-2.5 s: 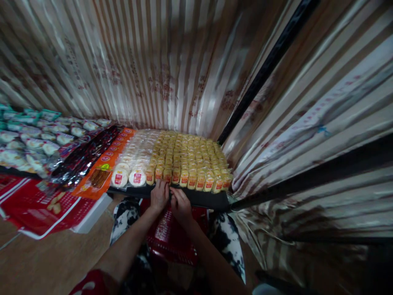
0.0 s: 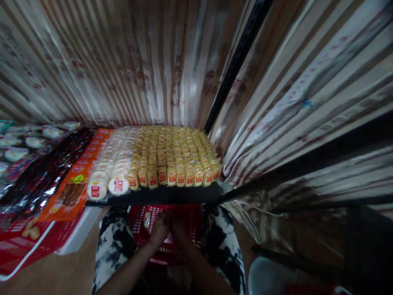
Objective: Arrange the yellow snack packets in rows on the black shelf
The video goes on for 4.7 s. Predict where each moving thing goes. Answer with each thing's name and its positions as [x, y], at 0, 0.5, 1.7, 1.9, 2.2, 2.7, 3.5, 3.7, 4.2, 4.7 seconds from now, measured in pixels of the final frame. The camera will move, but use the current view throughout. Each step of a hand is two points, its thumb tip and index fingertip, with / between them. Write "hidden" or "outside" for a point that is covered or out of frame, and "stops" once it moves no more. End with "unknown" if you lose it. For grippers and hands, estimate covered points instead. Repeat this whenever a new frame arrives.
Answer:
yellow snack packet with red label: hidden [173, 225] [164, 197] [163, 190] [175, 192] [163, 183] stops
left hand: [167, 220]/[171, 214] [171, 231]/[173, 224] [163, 202]/[162, 194] [162, 196]/[161, 188] [174, 196]/[173, 189] [162, 188]/[159, 180] [161, 184]/[157, 174] [161, 186]/[161, 179] [161, 193]/[163, 182] [160, 193]/[163, 182]

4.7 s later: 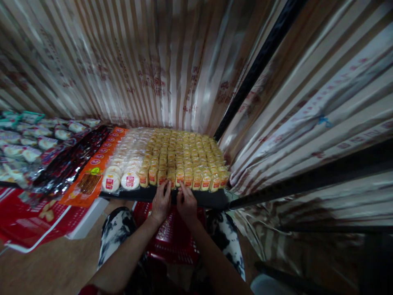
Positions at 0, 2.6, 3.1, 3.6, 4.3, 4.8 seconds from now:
yellow snack packet with red label: hidden hidden [164, 227] [166, 230] [187, 219] [191, 211]

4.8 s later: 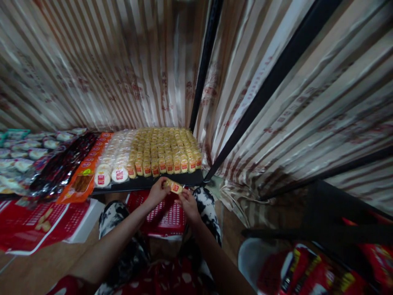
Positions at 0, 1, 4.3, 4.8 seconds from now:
yellow snack packet with red label: [174, 188] [199, 168] [197, 167] [193, 166]
left hand: [170, 187]/[170, 181] [199, 167]/[203, 162] [190, 169]/[192, 159] [190, 166]/[190, 159]
right hand: [178, 192]/[180, 190] [191, 184]/[199, 173] [193, 173]/[201, 164] [191, 167]/[202, 160]

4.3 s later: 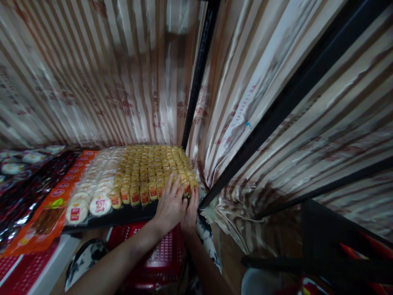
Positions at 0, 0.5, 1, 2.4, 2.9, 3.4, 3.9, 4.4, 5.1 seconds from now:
left hand: [184, 198]/[185, 186] [182, 192]/[182, 182] [187, 178]/[184, 170] [173, 206]/[180, 201] [177, 213]/[182, 204] [178, 214]/[180, 199] stops
right hand: [187, 200]/[195, 189] [183, 192]/[195, 183] [186, 194]/[194, 184] [187, 196]/[194, 184] [179, 183]/[179, 172] [160, 167]/[164, 160] [156, 163]/[160, 156] [153, 165]/[157, 158] [145, 165]/[149, 157]

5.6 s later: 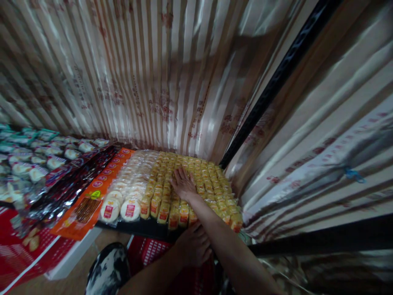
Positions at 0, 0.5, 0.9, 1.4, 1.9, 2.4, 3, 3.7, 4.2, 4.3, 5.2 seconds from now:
right hand: [171, 179]/[174, 170] [177, 178]/[181, 168] [220, 236]/[220, 218] [224, 255]/[234, 238] [223, 233]/[240, 229] [217, 229]/[240, 228] [216, 228]/[239, 227] [218, 238]/[237, 230] [176, 202]/[177, 189] [172, 197]/[172, 185] [150, 187]/[157, 175]

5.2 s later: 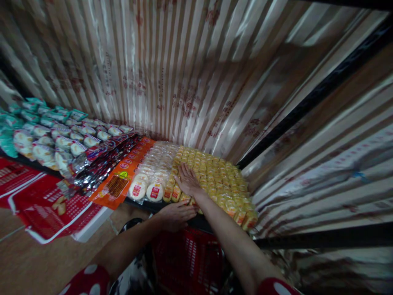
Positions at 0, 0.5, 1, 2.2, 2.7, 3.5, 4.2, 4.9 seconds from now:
left hand: [188, 226]/[197, 215] [188, 227]/[198, 214] [188, 227]/[197, 214] [182, 227]/[188, 215] [179, 222]/[183, 210] [170, 208]/[172, 194] [164, 211]/[169, 198] [138, 196]/[138, 184]
right hand: [175, 175]/[179, 166] [177, 170]/[183, 162] [182, 166]/[183, 158] [197, 225]/[192, 207] [196, 229]/[191, 209] [195, 228]/[192, 210] [190, 234]/[187, 216] [172, 240]/[168, 227]

